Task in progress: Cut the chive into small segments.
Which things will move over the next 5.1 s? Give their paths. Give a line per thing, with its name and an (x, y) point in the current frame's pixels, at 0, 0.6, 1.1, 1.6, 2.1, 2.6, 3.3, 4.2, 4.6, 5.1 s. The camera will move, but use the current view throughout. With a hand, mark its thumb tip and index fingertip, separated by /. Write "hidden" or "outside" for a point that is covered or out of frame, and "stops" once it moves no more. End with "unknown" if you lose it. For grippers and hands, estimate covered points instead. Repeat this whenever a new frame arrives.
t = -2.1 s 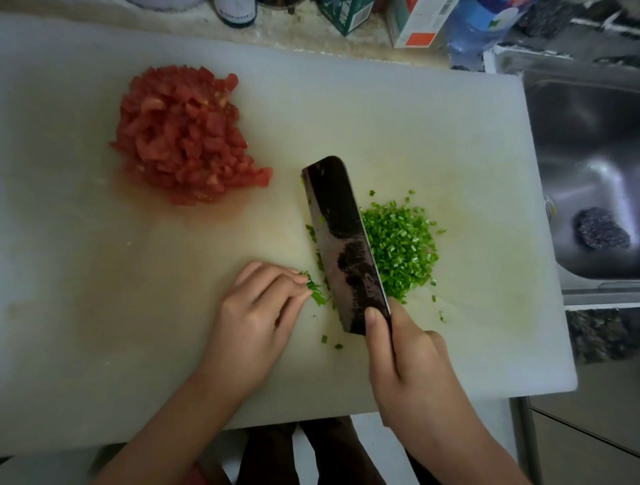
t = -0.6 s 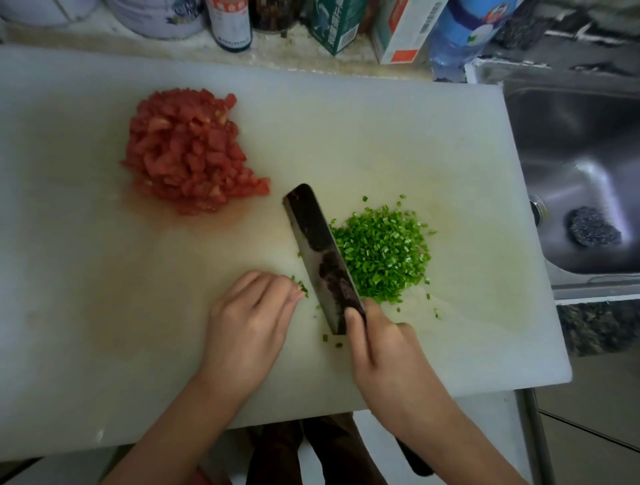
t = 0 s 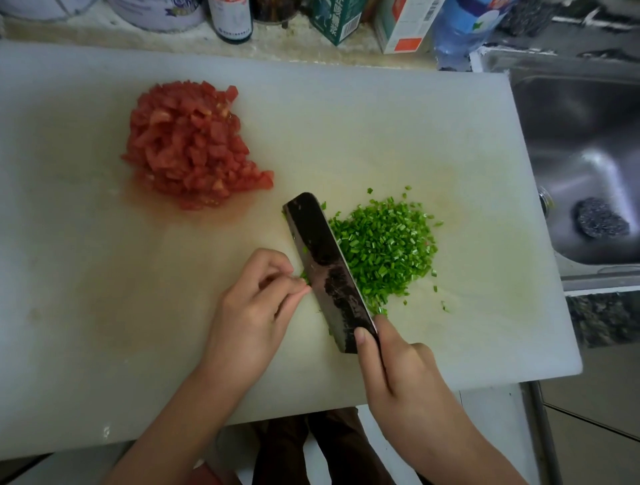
black-handled cleaver: (331, 278) (318, 291) (308, 251) (320, 269) (301, 263) (360, 252) (474, 238) (451, 214) (495, 255) (493, 232)
green chives: (304, 279) (300, 282) (300, 279) (297, 277) (380, 250) (380, 250) (380, 250) (407, 244) (436, 250) (436, 250)
left hand: (304, 283)/(295, 290) (286, 281)/(286, 287) (288, 279)/(282, 293) (289, 280)/(279, 287) (278, 279)/(278, 286) (292, 281)/(296, 281) (302, 234)/(305, 223) (326, 205)/(323, 188) (528, 247)/(491, 213) (491, 225)/(479, 218)
right hand: (367, 343)/(365, 350) (341, 357)/(351, 361) (325, 310)/(332, 325) (343, 333)/(337, 323) (322, 330)/(330, 344) (378, 312)/(373, 327) (502, 273)/(516, 309) (516, 236)/(521, 241) (520, 267)/(530, 245) (495, 239)/(525, 219)

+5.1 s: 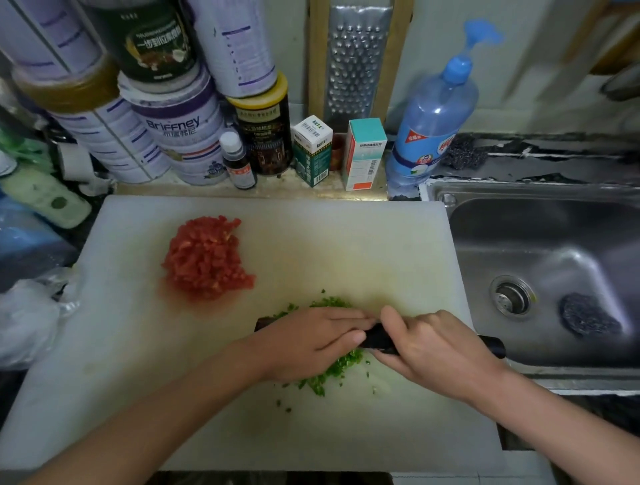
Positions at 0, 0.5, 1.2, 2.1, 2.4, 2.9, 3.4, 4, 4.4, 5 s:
black-handled cleaver: (370, 337) (385, 341) (426, 355) (432, 349) (437, 352) (427, 338) (425, 357) (315, 423) (333, 381) (386, 411)
left hand: (365, 332)/(380, 323) (332, 330)/(341, 322) (406, 359)/(415, 341) (319, 334)/(324, 331) (312, 330)/(338, 308) (324, 379)/(346, 350) (271, 357)/(295, 327) (209, 422)/(223, 402) (246, 383)/(252, 356) (266, 360)/(264, 329)
right hand: (369, 342)/(394, 329) (412, 355)/(440, 342) (439, 367)/(467, 354) (470, 361)/(499, 347) (476, 368)/(503, 350) (476, 355)/(495, 332) (470, 371)/(487, 349) (346, 440)/(357, 441) (369, 436)/(376, 442) (392, 454)/(388, 478)

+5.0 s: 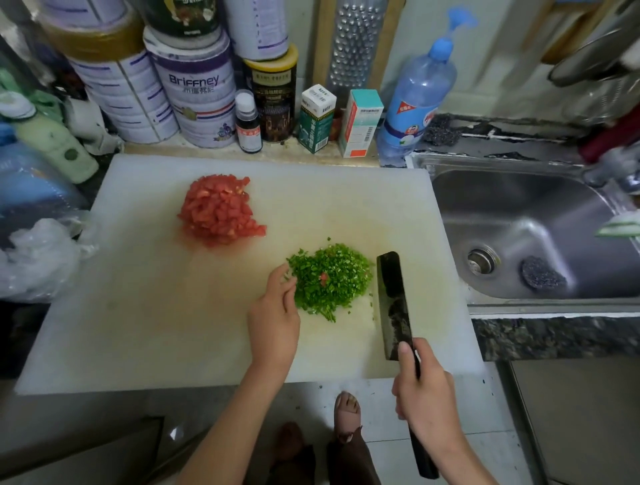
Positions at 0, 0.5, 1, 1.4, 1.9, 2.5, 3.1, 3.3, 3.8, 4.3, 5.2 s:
black-handled cleaver: (395, 315) (389, 303) (400, 283) (429, 268) (414, 252) (408, 321) (377, 304) (357, 329) (370, 246) (351, 240) (382, 264)
left hand: (286, 288)/(284, 262) (308, 280)/(318, 244) (333, 293)/(351, 252) (320, 284)/(325, 267) (294, 288)/(285, 266) (275, 293)/(275, 277) (264, 290)/(275, 274) (249, 291)/(259, 276) (256, 268)/(266, 259) (284, 281)/(289, 260) (331, 285)/(344, 240)
right hand: (401, 346)/(399, 364) (401, 324)/(397, 340) (419, 305)/(415, 323) (451, 300)/(432, 295) (421, 295)/(419, 265) (441, 316)/(415, 313) (413, 289)/(404, 289) (398, 317)/(391, 318) (417, 256)/(410, 260) (388, 238)/(380, 238) (420, 288)/(413, 297)

